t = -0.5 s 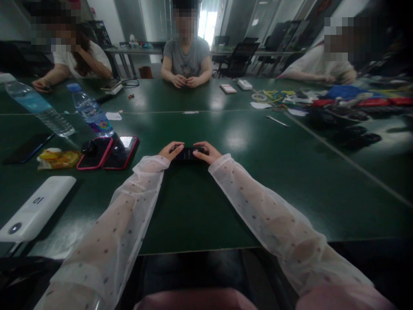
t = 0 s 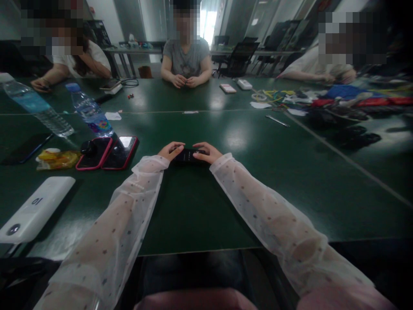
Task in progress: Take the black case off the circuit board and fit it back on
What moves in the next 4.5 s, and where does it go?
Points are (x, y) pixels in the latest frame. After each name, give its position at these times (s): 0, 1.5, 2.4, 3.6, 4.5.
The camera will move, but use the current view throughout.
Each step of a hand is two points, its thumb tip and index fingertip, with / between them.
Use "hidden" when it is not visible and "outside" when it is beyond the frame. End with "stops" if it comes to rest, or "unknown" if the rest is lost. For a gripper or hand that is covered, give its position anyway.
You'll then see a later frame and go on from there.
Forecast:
black plastic case: (190, 155) (190, 154) (190, 155) (190, 150) (209, 135)
left hand: (185, 146)/(185, 145) (188, 155)/(186, 147) (187, 164)/(186, 148) (185, 161)/(182, 146) (184, 160)/(183, 144)
right hand: (193, 155)/(193, 147) (193, 155)/(196, 149) (192, 156)/(194, 150) (192, 158)/(194, 145) (207, 142)/(215, 134)

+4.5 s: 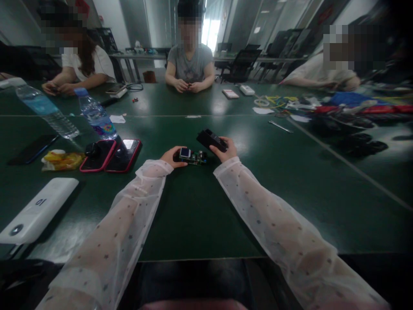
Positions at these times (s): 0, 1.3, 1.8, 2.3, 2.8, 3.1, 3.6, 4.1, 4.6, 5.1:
black plastic case: (212, 140) (193, 158) stops
left hand: (187, 165)/(186, 149) (187, 153)/(188, 151) (189, 155)/(189, 151) (188, 155)/(189, 150) (188, 154)/(189, 151) (185, 149)/(189, 151) (181, 143)/(188, 151) (182, 145)/(188, 151) stops
right hand: (210, 147)/(218, 139) (196, 158)/(198, 150) (196, 163)/(196, 149) (195, 162)/(196, 150) stops

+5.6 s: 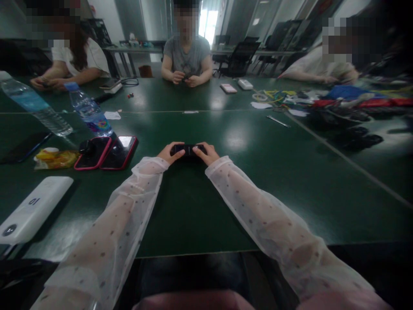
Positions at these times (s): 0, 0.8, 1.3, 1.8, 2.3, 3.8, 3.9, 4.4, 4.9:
black plastic case: (188, 150) (205, 137) (208, 142) (208, 141) (199, 139) (190, 154) stops
left hand: (185, 151)/(184, 144) (183, 163)/(183, 144) (184, 163)/(184, 144) (184, 163)/(184, 144) (183, 163)/(183, 145) (183, 146)/(184, 145) (183, 147)/(185, 146) (186, 150)/(185, 145) (183, 146)/(186, 146)
right hand: (192, 149)/(194, 148) (205, 143)/(211, 135) (207, 149)/(215, 138) (207, 149)/(214, 138) (200, 147)/(206, 133) (192, 164)/(193, 149) (192, 165)/(193, 149) (194, 155)/(195, 147) (194, 157)/(196, 147)

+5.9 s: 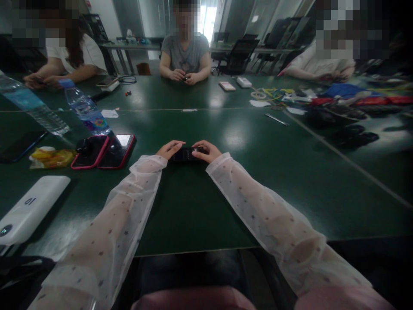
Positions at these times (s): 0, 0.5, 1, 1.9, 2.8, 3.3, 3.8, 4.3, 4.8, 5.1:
black plastic case: (189, 154) (188, 149) (188, 149) (207, 140) (207, 137) (191, 143) (189, 150) (188, 152) stops
left hand: (182, 144)/(185, 144) (185, 151)/(182, 141) (184, 159)/(181, 141) (183, 160)/(182, 143) (182, 161)/(182, 142) (183, 161)/(181, 145) (181, 145)/(181, 140) (182, 148)/(182, 143) (181, 144)/(184, 144) (180, 144)/(184, 145)
right hand: (192, 154)/(193, 148) (193, 149)/(193, 146) (190, 153)/(194, 145) (206, 146)/(213, 136) (207, 143)/(214, 133) (193, 152)/(197, 139) (191, 161)/(192, 146) (190, 157)/(193, 146) stops

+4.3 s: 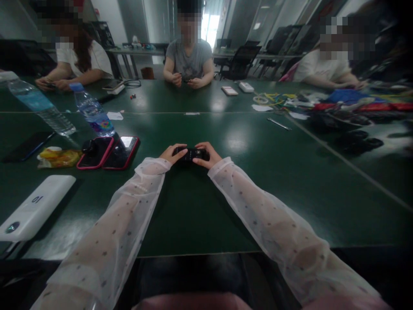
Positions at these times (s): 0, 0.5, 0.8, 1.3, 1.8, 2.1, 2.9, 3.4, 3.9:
black plastic case: (192, 155) (192, 157) (192, 157) (192, 152) (192, 152) (212, 137) (209, 144) (195, 148) (194, 151)
left hand: (185, 151)/(185, 146) (184, 146)/(188, 147) (184, 146)/(187, 148) (187, 152)/(185, 145) (186, 164)/(185, 146) (186, 164)/(186, 145) (186, 164)/(186, 145) (185, 164)/(185, 148) (186, 147)/(185, 148)
right hand: (194, 160)/(196, 149) (194, 160)/(195, 150) (194, 159)/(195, 151) (196, 153)/(197, 149) (195, 160)/(198, 146) (211, 143)/(217, 135) (209, 151)/(215, 139) (197, 157)/(201, 142) (197, 160)/(199, 145)

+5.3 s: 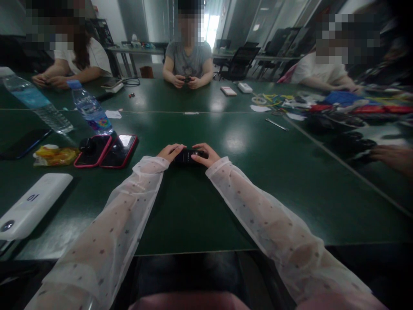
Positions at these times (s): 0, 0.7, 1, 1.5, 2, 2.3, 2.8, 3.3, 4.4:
black plastic case: (189, 156) (189, 156) (189, 156) (189, 156) (189, 156) (190, 154) (189, 155) (196, 146) (209, 143)
left hand: (182, 146)/(186, 148) (183, 145)/(186, 148) (183, 145)/(186, 149) (183, 144)/(186, 149) (183, 144)/(186, 150) (181, 142)/(185, 148) (179, 140)/(185, 149) (187, 156)/(184, 149) (186, 163)/(183, 151)
right hand: (191, 157)/(193, 148) (192, 158)/(193, 149) (191, 158)/(193, 149) (191, 157)/(192, 151) (191, 157)/(192, 152) (191, 156)/(192, 150) (187, 166)/(188, 149) (197, 151)/(199, 140) (207, 149)/(214, 139)

